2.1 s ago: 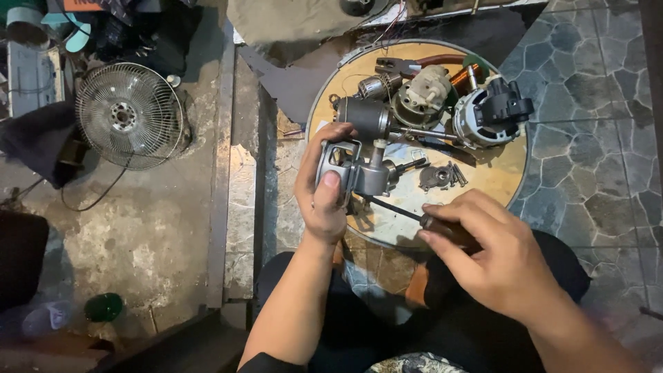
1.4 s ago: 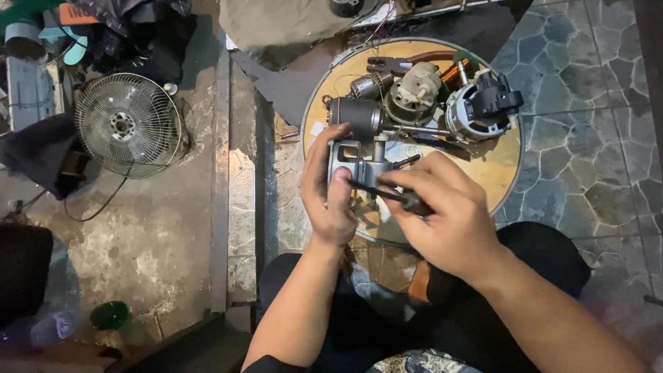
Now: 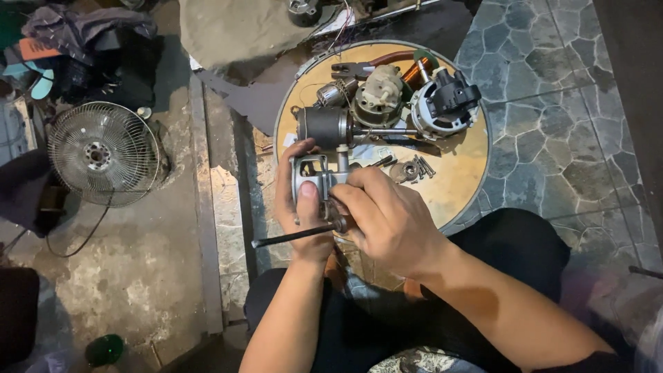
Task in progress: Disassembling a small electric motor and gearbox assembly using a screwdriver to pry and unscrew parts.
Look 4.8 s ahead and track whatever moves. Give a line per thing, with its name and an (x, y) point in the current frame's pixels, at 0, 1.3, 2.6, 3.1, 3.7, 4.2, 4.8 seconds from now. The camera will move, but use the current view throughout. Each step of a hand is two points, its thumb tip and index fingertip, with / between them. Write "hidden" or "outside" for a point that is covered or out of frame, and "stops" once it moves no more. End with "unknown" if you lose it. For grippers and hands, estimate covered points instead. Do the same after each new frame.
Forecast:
silver motor end housing with gearbox: (321, 182) (328, 186) (304, 189) (309, 185) stops
screwdriver with dark brown handle: (336, 225) (379, 181) (386, 222) (393, 208) stops
left hand: (306, 185)/(310, 149) (311, 188)/(318, 147) (284, 191)/(285, 148) (288, 184)/(293, 144) (288, 185)/(295, 144) (289, 189)/(295, 147) (290, 193)/(296, 151)
right hand: (347, 202)/(338, 191) (358, 201)/(369, 165) (402, 224)/(384, 214) (403, 211)/(401, 195) (403, 211)/(397, 199) (411, 199)/(395, 209) (410, 201)/(395, 214)

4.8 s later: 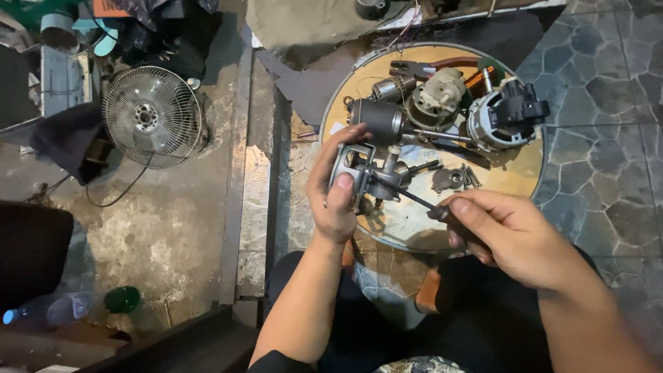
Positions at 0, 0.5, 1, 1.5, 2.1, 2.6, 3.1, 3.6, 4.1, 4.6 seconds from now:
silver motor end housing with gearbox: (366, 176) (372, 176) (364, 174) (366, 174) (370, 172) (380, 176) (381, 172) stops
screwdriver with dark brown handle: (437, 211) (443, 208) (440, 209) (436, 212) (445, 200) (450, 190) (416, 198) (421, 193) (412, 203) (443, 182)
left hand: (348, 175)/(358, 136) (356, 177)/(367, 136) (340, 167)/(357, 130) (343, 170)/(358, 132) (352, 169)/(362, 133) (363, 171)/(375, 135) (372, 181)/(382, 141) (382, 180)/(388, 144) (380, 177)/(386, 141) (360, 164)/(380, 131)
right hand: (458, 206)/(438, 217) (447, 225)/(452, 198) (457, 216)/(448, 207) (455, 207)/(439, 223) (447, 219)/(460, 193) (433, 206)/(442, 176) (405, 191)/(400, 172) (406, 190)/(406, 169) (405, 195)/(405, 176) (412, 192)/(421, 162)

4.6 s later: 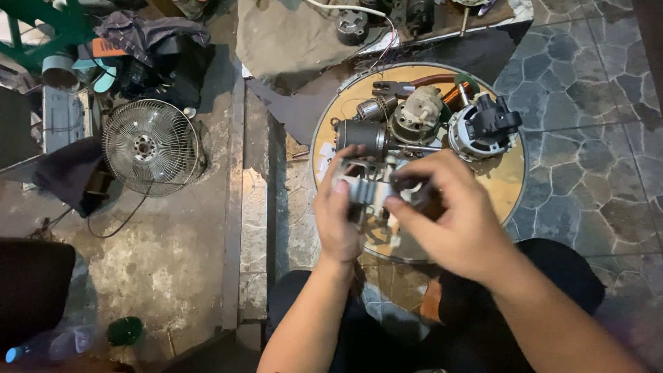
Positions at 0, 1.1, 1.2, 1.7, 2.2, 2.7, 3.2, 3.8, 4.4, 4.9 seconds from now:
silver motor end housing with gearbox: (369, 191) (323, 183) (323, 182) (326, 193) (332, 196) (333, 193) (319, 187) (319, 192) (322, 193) (328, 203)
screwdriver with dark brown handle: (423, 197) (419, 214) (418, 214) (420, 218) (424, 220) (419, 221) (431, 214) (412, 225) stops
left hand: (343, 185)/(362, 152) (301, 182)/(313, 140) (303, 183)/(312, 140) (322, 202)/(312, 153) (333, 206)/(329, 160) (331, 203)/(329, 159) (297, 192)/(306, 140) (301, 199)/(304, 152) (306, 203)/(305, 157) (323, 218)/(319, 172)
right hand: (394, 208)/(400, 179) (438, 227)/(432, 200) (434, 228)/(429, 201) (431, 232)/(424, 210) (428, 235)/(426, 214) (433, 223)/(422, 212) (437, 234)/(434, 201) (421, 235)/(410, 222) (424, 237)/(415, 222) (424, 243)/(418, 216)

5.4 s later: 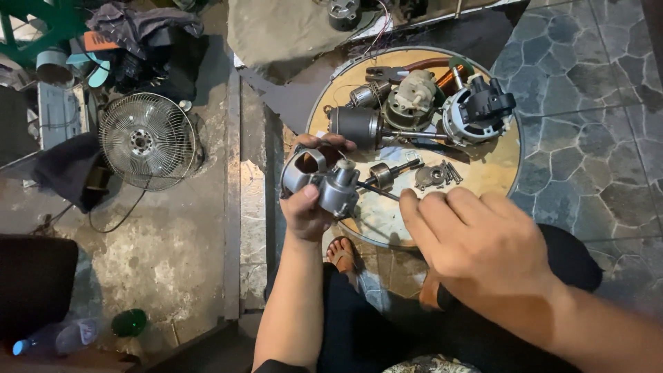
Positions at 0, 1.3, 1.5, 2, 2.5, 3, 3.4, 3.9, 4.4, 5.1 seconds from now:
silver motor end housing with gearbox: (325, 182) (350, 171) (339, 165) (312, 173) (314, 178) (310, 180) (319, 191) (321, 185) (320, 159) (323, 165)
screwdriver with dark brown handle: (406, 202) (406, 195) (418, 176) (413, 204) (410, 209) (409, 210) (409, 211) (415, 206) (430, 181) (429, 188)
left hand: (315, 190)/(315, 147) (324, 154)/(363, 137) (303, 152)/(338, 129) (290, 178)/(295, 132) (297, 188)/(290, 142) (292, 188)/(286, 142) (316, 209)/(297, 159) (314, 198)/(305, 148) (283, 168)/(312, 117) (301, 155)/(321, 116)
right hand: (425, 200)/(409, 195) (391, 197)/(380, 180) (424, 200)/(438, 170) (429, 217)/(421, 194) (427, 220)/(416, 197) (428, 220)/(416, 200) (427, 216)/(411, 215) (417, 211)/(426, 217) (443, 200)/(438, 174) (446, 210)/(435, 174)

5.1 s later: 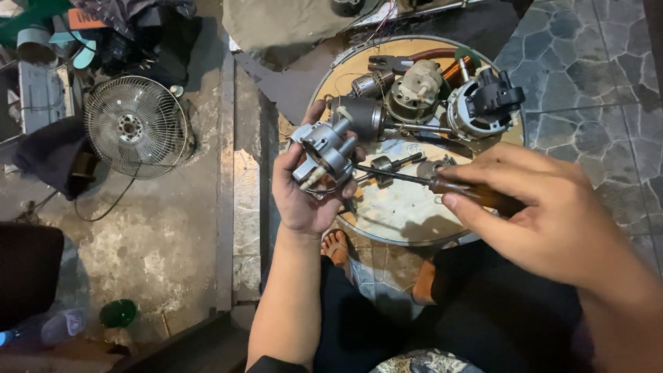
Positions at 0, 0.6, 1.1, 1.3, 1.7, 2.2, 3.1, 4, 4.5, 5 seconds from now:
silver motor end housing with gearbox: (323, 156) (330, 155) (333, 158) (334, 159) (338, 157) (326, 153) (315, 163) (318, 165) (333, 164) (357, 164)
screwdriver with dark brown handle: (435, 183) (431, 177) (431, 182) (424, 174) (419, 158) (428, 145) (420, 202) (414, 198) (444, 169) (411, 189)
left hand: (300, 146)/(322, 105) (310, 149)/(326, 106) (313, 150)/(330, 108) (313, 146)/(338, 113) (315, 140)/(343, 117) (303, 140)/(337, 115) (292, 162)/(289, 113) (300, 167)/(294, 116) (303, 155)/(318, 115) (330, 145)/(350, 119)
right hand: (452, 207)/(442, 169) (450, 194)/(441, 164) (443, 193)/(438, 176) (434, 186)/(438, 181) (446, 163)/(442, 154) (477, 128)/(462, 139) (428, 219)/(423, 193) (426, 204)/(425, 191) (429, 193)/(432, 177) (391, 181)/(388, 163)

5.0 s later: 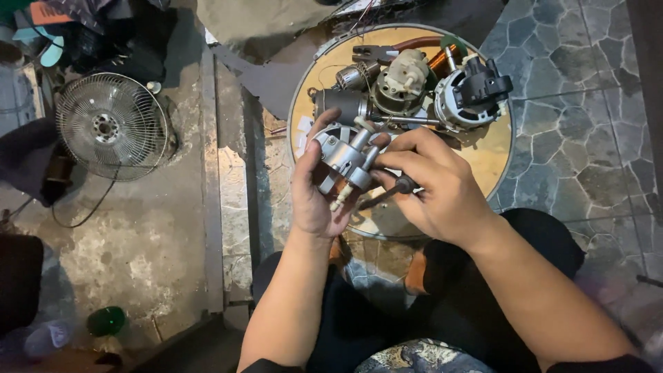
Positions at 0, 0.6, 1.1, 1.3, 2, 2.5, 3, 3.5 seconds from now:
silver motor end housing with gearbox: (345, 161) (356, 160) (358, 163) (360, 161) (366, 166) (378, 151) (381, 162) (386, 164)
screwdriver with dark brown handle: (402, 185) (430, 172) (431, 180) (433, 183) (435, 193) (449, 186) (450, 208) (437, 217)
left hand: (316, 142)/(336, 113) (327, 138)/(356, 117) (329, 139)/(366, 120) (334, 139)/(370, 119) (318, 140)/(392, 153) (386, 201)/(390, 127) (373, 187)/(376, 138) (381, 184)/(378, 139)
right hand: (381, 178)/(377, 159) (386, 177)/(387, 158) (388, 177)/(386, 160) (393, 174)/(388, 158) (397, 184)/(394, 166) (412, 174)/(412, 161) (408, 188)/(411, 171) (420, 184)/(410, 171)

